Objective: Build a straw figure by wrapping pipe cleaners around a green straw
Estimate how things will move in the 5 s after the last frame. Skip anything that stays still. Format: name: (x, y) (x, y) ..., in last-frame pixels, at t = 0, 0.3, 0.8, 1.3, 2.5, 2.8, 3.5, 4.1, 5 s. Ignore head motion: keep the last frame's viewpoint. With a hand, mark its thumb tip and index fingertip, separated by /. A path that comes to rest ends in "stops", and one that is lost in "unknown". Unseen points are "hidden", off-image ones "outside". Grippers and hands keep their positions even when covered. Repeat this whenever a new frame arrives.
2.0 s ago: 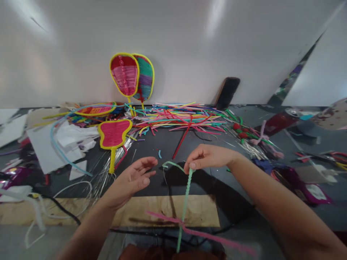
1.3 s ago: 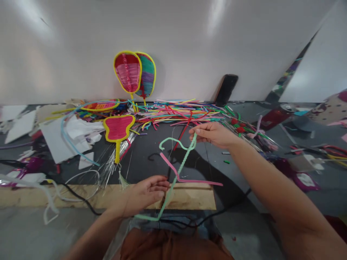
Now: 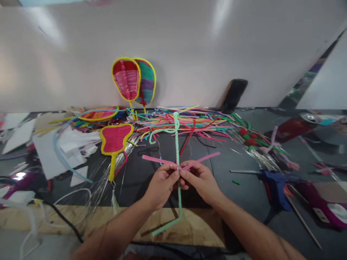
green straw figure with pink and green pipe cleaners: (179, 169) (179, 167) (178, 168) (178, 172) (185, 216) (183, 213) (177, 206) (178, 211) (185, 217)
left hand: (183, 171)/(179, 172) (182, 172)/(180, 174) (180, 168)/(175, 173) (181, 173)/(176, 177) (197, 172)/(196, 164) (195, 165)/(191, 166) (187, 160)/(190, 154) (191, 165)/(190, 165) (198, 176)/(201, 173)
right hand: (180, 173)/(181, 170) (183, 169)/(183, 172) (181, 171)/(181, 173) (217, 144)/(213, 143) (197, 168)/(193, 167) (195, 167)/(191, 157) (195, 172)/(189, 173) (200, 171)/(194, 174) (204, 162)/(206, 163)

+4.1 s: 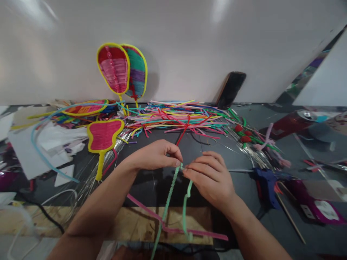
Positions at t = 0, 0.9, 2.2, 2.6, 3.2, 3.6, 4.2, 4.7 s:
green straw figure with pink and green pipe cleaners: (165, 215) (172, 222) (166, 222) (164, 221) (162, 217) (161, 218) (162, 218) (168, 222)
left hand: (181, 166)/(181, 166) (188, 178)/(192, 175) (182, 181)/(187, 176) (178, 177)/(181, 173) (174, 175)/(176, 169) (175, 178)/(178, 172) (175, 174)/(179, 170) (183, 178)/(186, 179)
right hand: (191, 172)/(184, 176) (194, 163)/(197, 163) (189, 156)/(187, 169) (209, 142)/(203, 161) (183, 186)/(185, 177) (175, 183)/(179, 169) (187, 188)/(186, 190) (198, 166)/(197, 166)

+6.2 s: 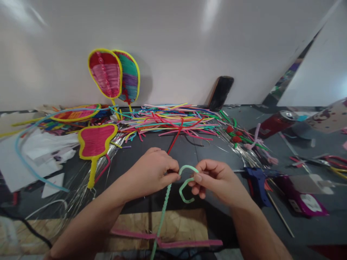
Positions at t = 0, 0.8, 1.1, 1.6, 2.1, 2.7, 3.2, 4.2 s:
green straw figure with pink and green pipe cleaners: (160, 227) (160, 226) (160, 228) (162, 231) (160, 234) (158, 234) (160, 233) (162, 234)
left hand: (178, 175)/(174, 180) (176, 173)/(174, 178) (177, 175)/(175, 181) (177, 182)/(181, 184) (173, 186)/(179, 188) (170, 184)/(183, 186) (173, 182)/(186, 183) (175, 188)/(179, 181)
right hand: (193, 176)/(196, 179) (195, 184)/(194, 192) (197, 180)/(198, 177) (207, 156)/(199, 153) (180, 166)/(185, 172) (179, 169)/(186, 177) (185, 180)/(178, 167) (179, 186)/(180, 185)

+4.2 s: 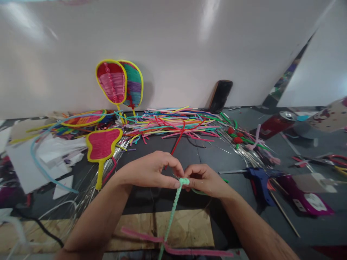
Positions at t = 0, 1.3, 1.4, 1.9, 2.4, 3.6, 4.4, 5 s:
green straw figure with pink and green pipe cleaners: (169, 230) (170, 228) (169, 228) (167, 234) (167, 249) (152, 236) (154, 221) (149, 209)
left hand: (180, 187)/(183, 180) (174, 174)/(177, 165) (171, 166)/(170, 159) (165, 191)/(172, 184) (186, 192)/(182, 195) (172, 183)/(179, 163) (173, 169)/(174, 168) (159, 157)/(162, 161)
right hand: (183, 184)/(184, 184) (183, 183)/(182, 182) (183, 181)/(182, 181) (182, 177)/(183, 178) (183, 181)/(183, 181) (182, 175)/(177, 171) (179, 177)/(178, 178) (184, 169)/(180, 167)

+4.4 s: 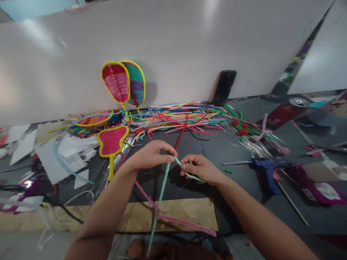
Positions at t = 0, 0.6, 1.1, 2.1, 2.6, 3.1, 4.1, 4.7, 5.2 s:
green straw figure with pink and green pipe cleaners: (159, 205) (155, 196) (148, 198) (167, 190) (167, 191) (168, 188) (172, 189) (172, 193) (175, 197)
left hand: (175, 159)/(177, 159) (163, 150)/(165, 153) (150, 149)/(153, 152) (132, 164)/(129, 157) (173, 198)/(169, 198) (173, 195)/(167, 195) (173, 194)/(169, 197) (178, 201)/(172, 199) (172, 231)/(176, 206)
right hand: (181, 167)/(181, 168) (186, 160)/(182, 159) (161, 161)/(165, 157) (186, 142)/(185, 142) (191, 143)/(188, 143) (192, 142)/(189, 142) (192, 145)/(188, 145) stops

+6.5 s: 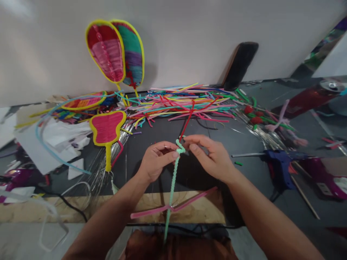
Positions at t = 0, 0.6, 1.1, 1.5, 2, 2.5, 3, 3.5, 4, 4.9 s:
green straw figure with pink and green pipe cleaners: (171, 199) (166, 206) (163, 203) (162, 201) (163, 199) (162, 202) (160, 206) (160, 209) (168, 213) (164, 206)
left hand: (179, 154)/(177, 150) (176, 155)/(175, 153) (168, 156)/(169, 153) (166, 152)/(167, 150) (168, 150)/(167, 150) (167, 149)/(167, 150) (167, 153)/(168, 154) (170, 154)/(169, 155) (179, 160)/(176, 161) (173, 152)/(173, 154)
right hand: (192, 146)/(183, 142) (185, 145)/(181, 131) (181, 152)/(175, 150) (185, 150)/(179, 146) (177, 159)/(179, 156) (181, 165)/(173, 165) (185, 170)/(178, 174) (187, 170)/(178, 176) (194, 144)/(193, 144) (184, 166)/(181, 168)

